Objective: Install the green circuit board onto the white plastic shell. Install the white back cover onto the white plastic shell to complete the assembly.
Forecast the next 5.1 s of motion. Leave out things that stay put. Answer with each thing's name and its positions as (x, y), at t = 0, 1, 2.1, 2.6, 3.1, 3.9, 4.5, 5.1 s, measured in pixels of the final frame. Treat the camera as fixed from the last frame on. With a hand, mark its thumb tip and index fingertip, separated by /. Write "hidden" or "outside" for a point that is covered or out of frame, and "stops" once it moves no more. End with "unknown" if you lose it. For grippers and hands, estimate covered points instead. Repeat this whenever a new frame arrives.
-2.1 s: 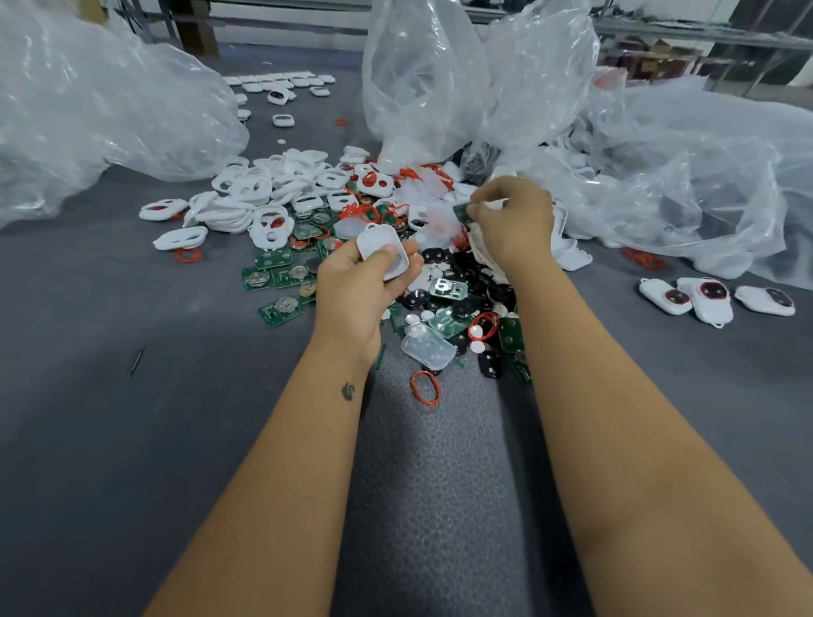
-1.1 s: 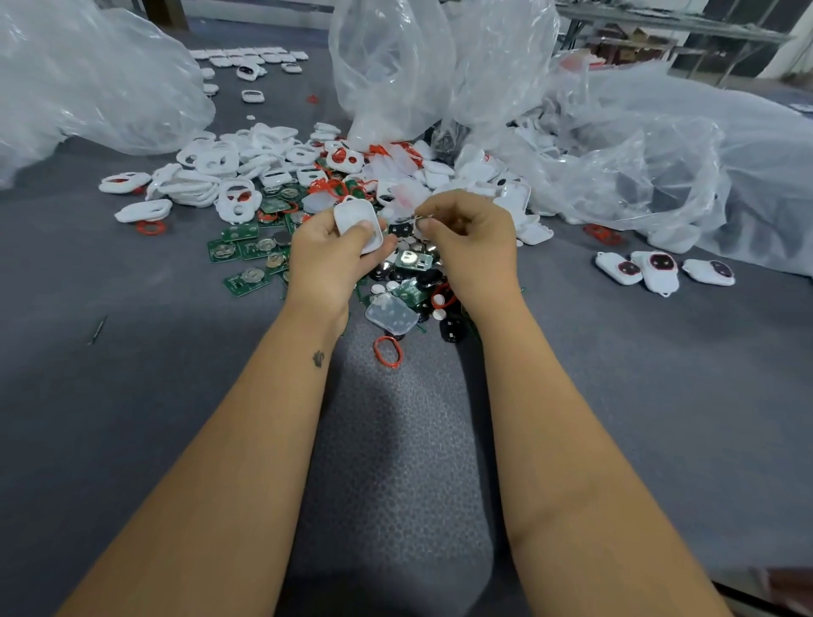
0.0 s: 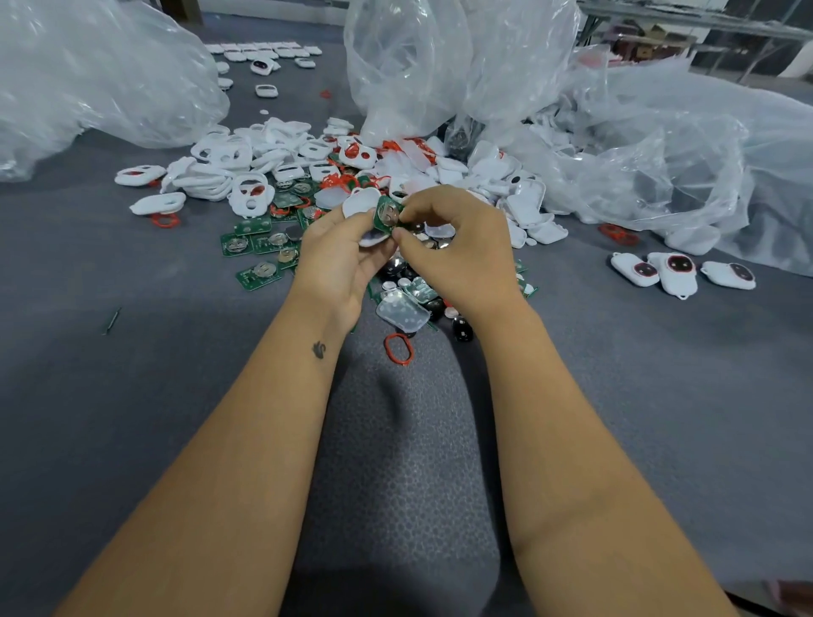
white plastic shell: (362, 207) (370, 219) (382, 211) (404, 216) (382, 214) (393, 220) (404, 237) (403, 237)
green circuit board: (387, 215) (395, 226) (388, 212) (407, 216) (386, 214) (396, 222) (422, 250) (417, 247)
white back cover: hidden hidden hidden hidden hidden (476, 202) (424, 213) (430, 213)
left hand: (378, 223)/(385, 209) (366, 211)/(386, 203) (388, 218)/(399, 198) (400, 221)/(412, 203) (379, 218)/(392, 211) (391, 221)/(404, 215) (416, 234)/(430, 231) (405, 237)/(421, 233)
right hand: (406, 235)/(405, 223) (401, 241)/(397, 211) (403, 220)/(402, 185) (421, 216)/(413, 207) (474, 212)/(457, 210) (475, 186)/(462, 193) (436, 209)/(430, 196) (441, 217)/(433, 201)

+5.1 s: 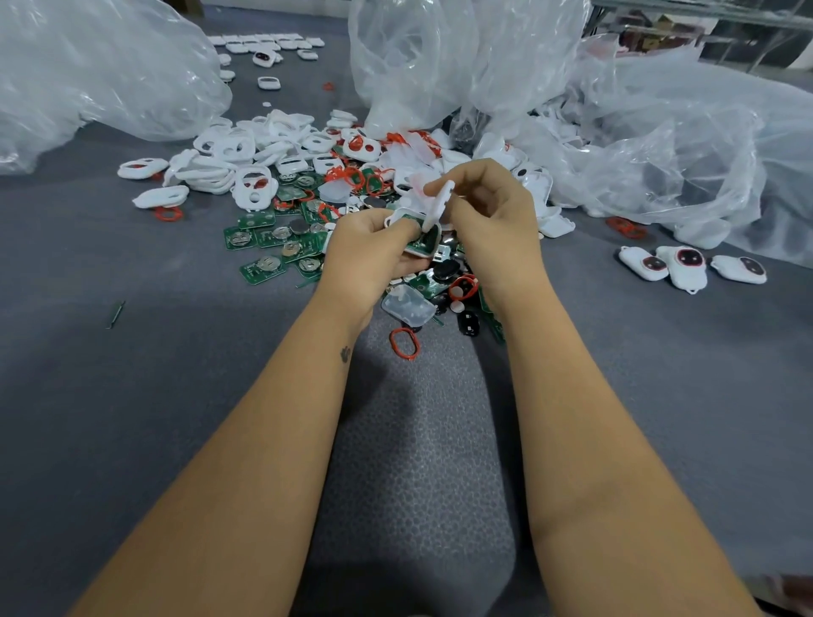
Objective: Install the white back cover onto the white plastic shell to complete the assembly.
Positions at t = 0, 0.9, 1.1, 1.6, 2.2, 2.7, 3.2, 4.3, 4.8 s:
white plastic shell: (409, 230) (385, 211) (378, 208) (398, 227) (407, 222) (404, 211) (402, 195) (421, 205) (533, 201)
green circuit board: (423, 240) (391, 212) (385, 206) hidden hidden hidden hidden hidden hidden
white back cover: (437, 206) (399, 218) (416, 205) (408, 218) (409, 215) (404, 206) (402, 191) hidden hidden
left hand: (410, 230)/(427, 226) (391, 230)/(402, 239) (387, 214)/(399, 223) (370, 201)/(400, 209) (402, 234)/(413, 207) (399, 199)/(415, 188) (382, 186)/(398, 178) (410, 220)/(414, 195) (399, 227)/(412, 202)
right hand: (447, 210)/(440, 193) (380, 225)/(400, 224) (412, 214)/(417, 204) (415, 243)/(405, 187) (414, 243)/(418, 173) (421, 203)/(408, 194) (417, 202)/(413, 188) (426, 221)/(432, 177) (534, 200)/(546, 184)

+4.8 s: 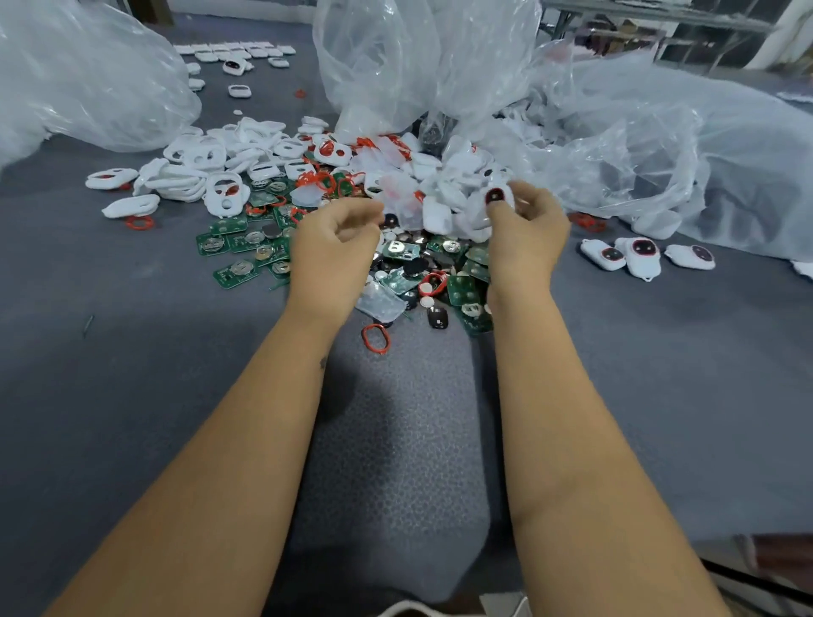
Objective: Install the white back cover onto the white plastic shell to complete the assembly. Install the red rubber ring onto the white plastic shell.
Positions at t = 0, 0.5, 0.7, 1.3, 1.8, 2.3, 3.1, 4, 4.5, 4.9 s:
white plastic shell: (498, 198) (576, 222) stops
white plastic shell with openings: hidden hidden hidden (244, 188) (270, 185) (312, 178) (351, 212) (354, 215) (373, 209) (359, 201)
left hand: (369, 227)/(381, 202) (333, 223)/(361, 199) (290, 225)/(315, 194) (247, 234)/(251, 188) (271, 187)/(278, 177) (310, 187)/(315, 182) (365, 210)/(375, 194) (371, 210)/(376, 207) (367, 224)/(383, 212) (358, 219)/(371, 211)
right hand: (497, 197)/(507, 182) (384, 275)/(425, 221) (348, 291)/(362, 238) (362, 242)/(366, 221) (337, 262)/(331, 258) (304, 287)/(302, 267) (391, 206)/(380, 204) (363, 231)/(371, 203) (382, 221)/(393, 191) (370, 225)/(377, 194)

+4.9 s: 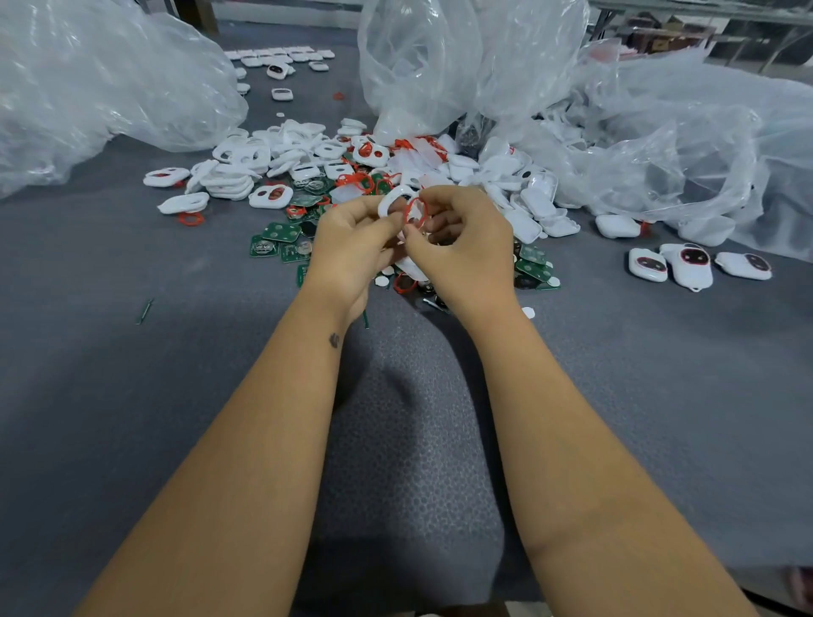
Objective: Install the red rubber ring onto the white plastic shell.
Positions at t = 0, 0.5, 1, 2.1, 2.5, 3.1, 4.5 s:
white plastic shell with openings: (399, 202) (410, 221) (411, 212) (418, 216) (422, 214) (406, 218) (420, 210)
left hand: (397, 219)/(410, 212) (402, 209)/(418, 221) (403, 204)/(424, 212) (402, 209)/(414, 206) (399, 202)/(417, 208) (396, 214)/(409, 217) (395, 207)/(410, 212)
right hand: (408, 225)/(417, 196) (415, 231)/(419, 214) (416, 224)/(420, 204) (403, 226)/(411, 187) (410, 221)/(413, 186) (416, 235)/(411, 230) (408, 222)/(426, 178)

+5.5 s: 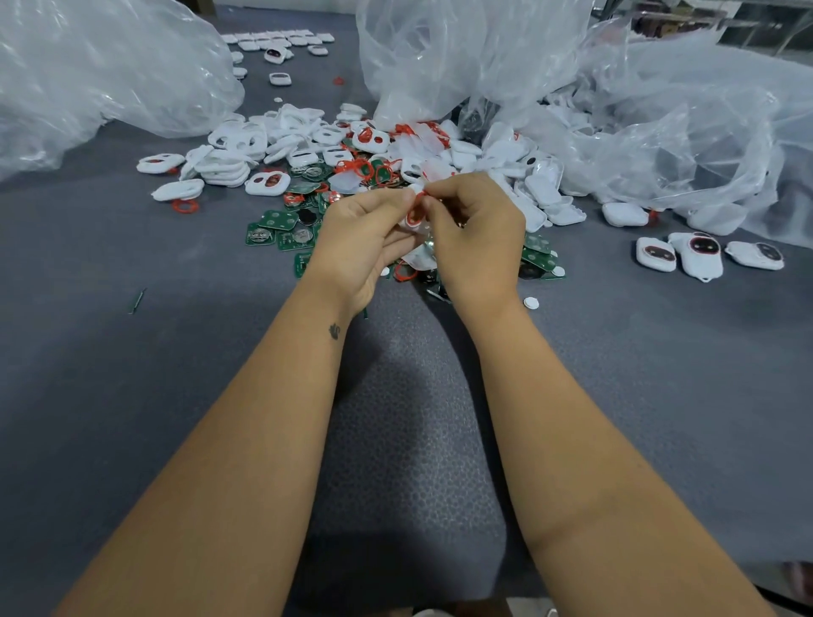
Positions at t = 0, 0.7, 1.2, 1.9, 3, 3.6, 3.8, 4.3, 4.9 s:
white plastic shell with openings: (414, 215) (411, 220) (414, 210) (412, 230) (415, 198) (412, 200) (413, 195) (419, 188) (410, 186)
red rubber ring: (417, 210) (428, 211) (421, 204) (406, 218) (416, 200) (414, 202) (416, 197) (421, 189) (412, 188)
left hand: (409, 199)/(423, 203) (401, 199)/(405, 191) (412, 203)/(422, 204) (405, 213)/(409, 219) (403, 197)/(412, 190) (399, 197)/(417, 202) (401, 193)/(421, 196) (401, 191)/(426, 187) (401, 195)/(423, 190)
right hand: (432, 203)/(427, 195) (444, 197)/(436, 199) (416, 219)/(421, 188) (407, 221)/(409, 178) (416, 210)/(423, 196) (415, 215)/(416, 198) (418, 209)/(419, 193) (416, 206)/(426, 190) (421, 198)/(418, 180)

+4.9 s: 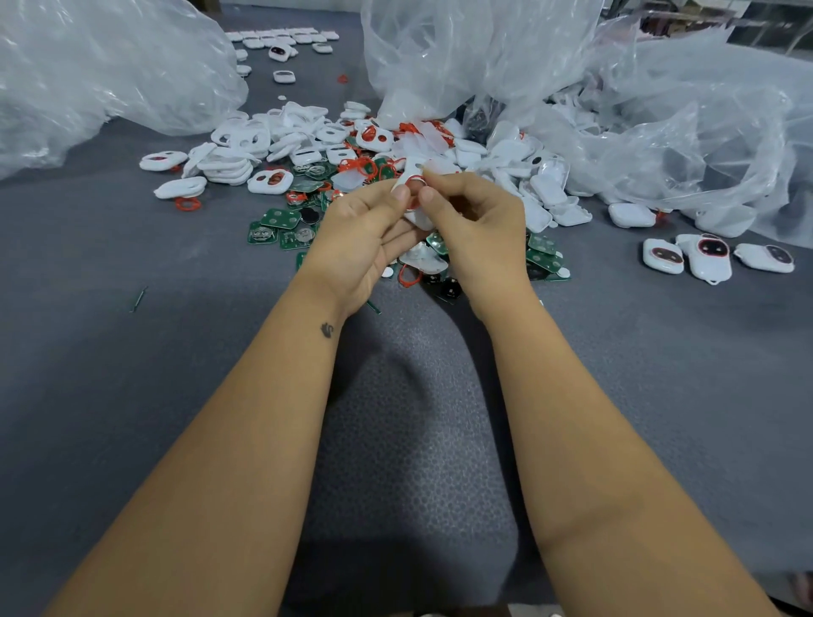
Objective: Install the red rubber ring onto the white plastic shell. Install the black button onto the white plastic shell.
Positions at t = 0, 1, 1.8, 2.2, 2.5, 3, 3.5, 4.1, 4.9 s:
white plastic shell with openings: (413, 186) (426, 194) (431, 205) (431, 200) (430, 189) (436, 197) (415, 183) (311, 169) (392, 192)
red rubber ring: (415, 187) (425, 193) (434, 207) (427, 196) (433, 193) (432, 213) (382, 194) (323, 172) (401, 200)
left hand: (404, 194)/(427, 189) (426, 216)/(440, 185) (438, 226)/(449, 190) (434, 223)/(431, 200) (441, 221)/(428, 197) (436, 225)/(424, 198) (417, 188)/(407, 165) (308, 168)/(294, 144) (383, 195)/(386, 160)
right hand: (425, 197)/(421, 179) (431, 205)/(434, 179) (445, 189)/(432, 191) (459, 184)/(435, 187) (450, 195)/(431, 184) (465, 182)/(448, 168) (449, 199)/(446, 187) (390, 254)/(371, 222) (435, 202)/(427, 186)

